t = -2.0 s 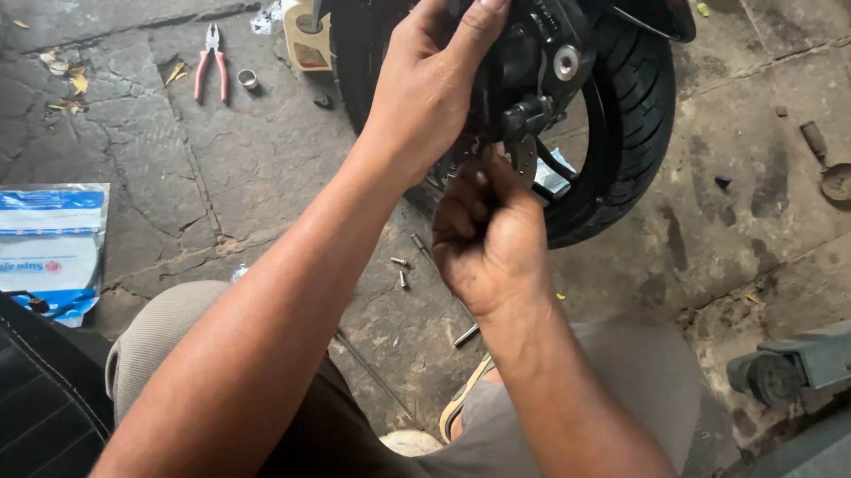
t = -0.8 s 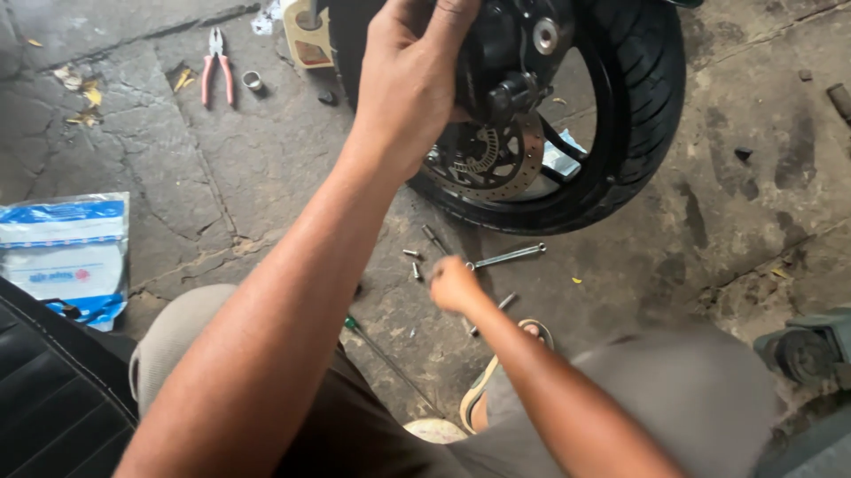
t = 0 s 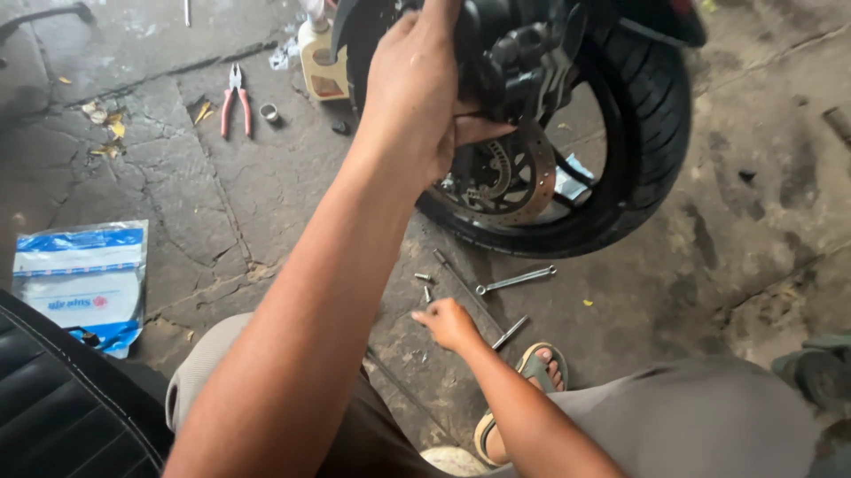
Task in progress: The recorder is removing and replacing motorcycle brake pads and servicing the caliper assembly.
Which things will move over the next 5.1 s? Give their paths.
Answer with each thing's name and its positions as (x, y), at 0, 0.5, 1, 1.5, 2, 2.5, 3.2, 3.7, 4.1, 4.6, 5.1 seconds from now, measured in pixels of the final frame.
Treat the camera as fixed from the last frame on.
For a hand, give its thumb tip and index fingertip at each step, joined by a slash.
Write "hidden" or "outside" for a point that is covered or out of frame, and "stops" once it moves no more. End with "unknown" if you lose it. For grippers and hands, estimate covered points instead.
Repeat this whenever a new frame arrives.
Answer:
black brake caliper: (512, 56) (525, 52) (533, 65) (537, 72) (536, 71) (540, 72) (539, 71) (537, 71) (537, 66) (542, 58) (535, 63)
silver wire retaining clip: hidden (535, 174) (522, 152) (527, 150) (527, 146) (530, 147) (529, 150) (519, 146) (526, 142) (523, 132) (512, 148)
left hand: outside/(479, 12) outside/(487, 15) outside/(499, 22) outside/(502, 19) outside/(501, 21) outside/(507, 24) outside/(502, 42) outside/(518, 30) outside/(512, 36) outside/(525, 26) outside/(523, 7)
right hand: (414, 315)/(429, 327) (548, 190)/(542, 166) (522, 181)/(539, 162) (519, 171)/(527, 166) (524, 165)/(528, 159) (529, 165)/(534, 158) (524, 170)/(529, 168) (518, 160)/(517, 154) (527, 160)/(523, 150) (510, 153)/(520, 136) (506, 159)/(520, 161)

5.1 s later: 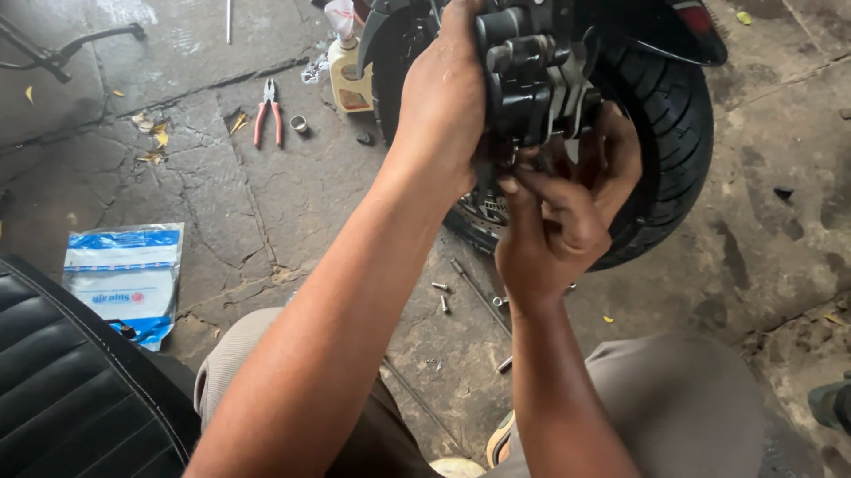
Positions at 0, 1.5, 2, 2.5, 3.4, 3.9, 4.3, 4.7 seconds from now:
black brake caliper: (535, 77) (535, 79) (539, 78) (532, 77) (474, 22) (448, 40) (456, 64) (470, 68)
silver wire retaining clip: (512, 158) (510, 158) (511, 162) (516, 167) (533, 90) hidden hidden hidden
left hand: outside/(524, 24) outside/(522, 38) outside/(523, 46) outside/(520, 39) outside outside/(382, 42) (470, 11)/(378, 44) outside/(431, 75)
right hand: (506, 169)/(519, 171) (504, 174)/(516, 172) (508, 168)/(515, 177) (513, 175)/(522, 173) (516, 115)/(527, 127) (495, 123)/(494, 114) (492, 129)/(484, 112) (494, 139)/(488, 137)

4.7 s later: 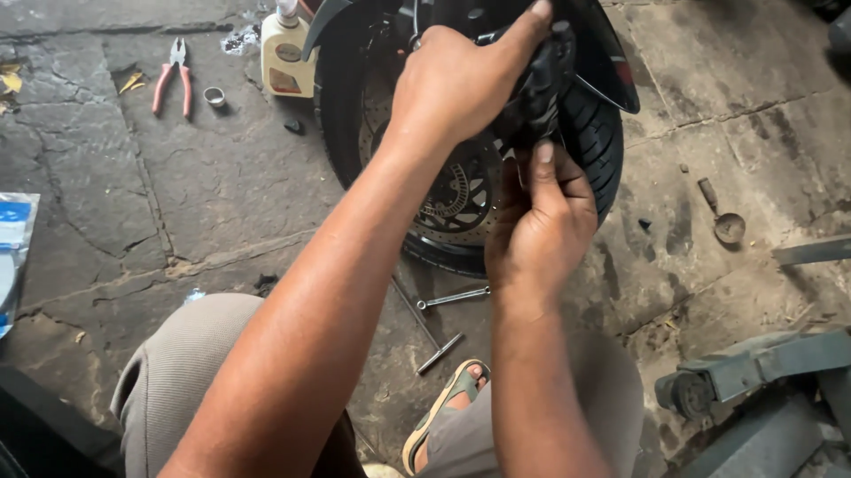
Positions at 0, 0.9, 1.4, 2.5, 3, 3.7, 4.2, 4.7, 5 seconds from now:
black brake caliper: (535, 82) (497, 99) (519, 82) (515, 68) (522, 71) (526, 80) (531, 103) (532, 96) (534, 92)
left hand: (542, 16)/(472, 79) (428, 49)/(424, 46) outside/(495, 0) (448, 2)/(501, 7) outside/(506, 17) (481, 7)/(495, 29) (498, 34)/(502, 19) (498, 34)/(499, 12) (498, 32)/(500, 12)
right hand: (551, 150)/(541, 147) (598, 4)/outside (578, 14)/(554, 2) (578, 164)/(574, 138) (533, 141)/(552, 116) (572, 162)/(573, 134) (569, 156)/(580, 147) (565, 158)/(569, 150) (561, 156)/(570, 149)

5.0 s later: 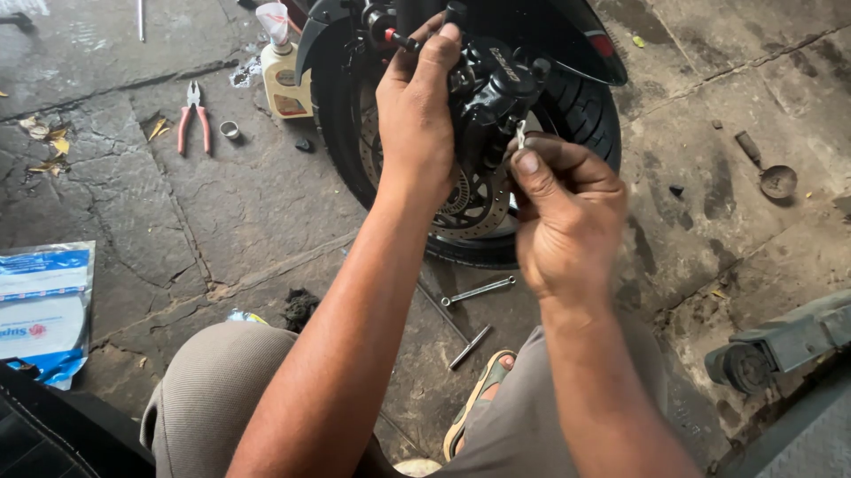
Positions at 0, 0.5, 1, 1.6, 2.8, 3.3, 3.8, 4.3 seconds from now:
black brake caliper: (496, 90) (497, 90) (498, 90) (492, 85) (499, 101) (457, 136) (432, 157) (456, 48)
silver wire retaining clip: (520, 134) (517, 136) (514, 140) (505, 139) (505, 150) (489, 117) (473, 87) (460, 59)
left hand: (444, 37)/(449, 14) (441, 40)/(446, 14) (446, 44)/(451, 20) (436, 42)/(440, 15) (442, 51)/(473, 17) unknown
right hand: (522, 156)/(530, 148) (527, 156)/(528, 158) (501, 160)/(504, 173) (499, 156)/(512, 162) (482, 151)/(553, 64) (511, 195)/(501, 204) (396, 370)/(400, 368) (381, 313)/(384, 307)

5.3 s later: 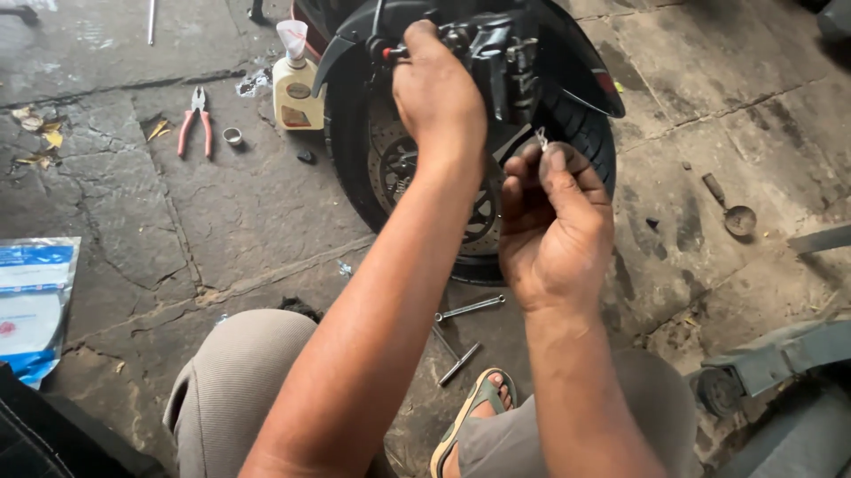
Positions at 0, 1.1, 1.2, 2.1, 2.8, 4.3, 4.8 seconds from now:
black brake caliper: (495, 66) (505, 78) (508, 77) (522, 84) (533, 96) (536, 101) (535, 122)
silver wire retaining clip: (525, 45) (527, 72) (527, 72) (536, 83) (524, 83) (514, 102) hidden
left hand: (417, 17)/(463, 63) (425, 30)/(458, 60) (426, 29)/(454, 57) (435, 34)/(461, 67) (427, 44)/(466, 59) (432, 55)/(466, 86) (441, 88)/(493, 88)
right hand: (559, 153)/(550, 155) (520, 145)/(518, 155) (523, 145)/(513, 156) (513, 150)/(507, 155) (521, 152)/(533, 156) (520, 157)/(582, 150) (481, 192)/(566, 156)

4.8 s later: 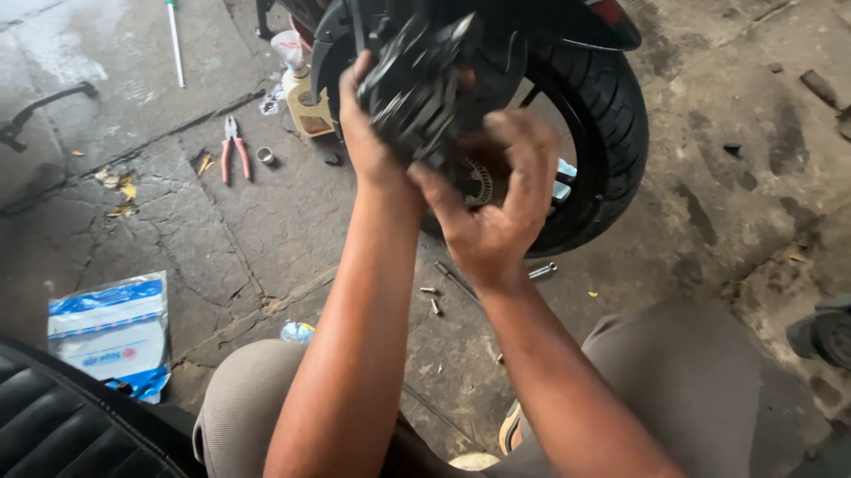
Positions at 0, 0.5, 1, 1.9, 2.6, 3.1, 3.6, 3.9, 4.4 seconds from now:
black brake caliper: (412, 90) (410, 138) (391, 139) (349, 144) (331, 152) (320, 157) (310, 142) stops
dirty black rag: (326, 301) (326, 301) (326, 301) (326, 301) (326, 301) (363, 276) (314, 196) (355, 159) (372, 149)
left hand: (363, 60)/(426, 44) (365, 107)/(417, 117) (409, 138)/(398, 132) (374, 155)/(346, 141) unknown
right hand: (417, 170)/(492, 115) (441, 194)/(445, 120) (452, 189)/(430, 97) (386, 191)/(394, 148) (386, 340)/(368, 308) (378, 283)/(378, 268) (474, 273)/(464, 236) (575, 234)/(599, 216) (525, 250)/(531, 229)

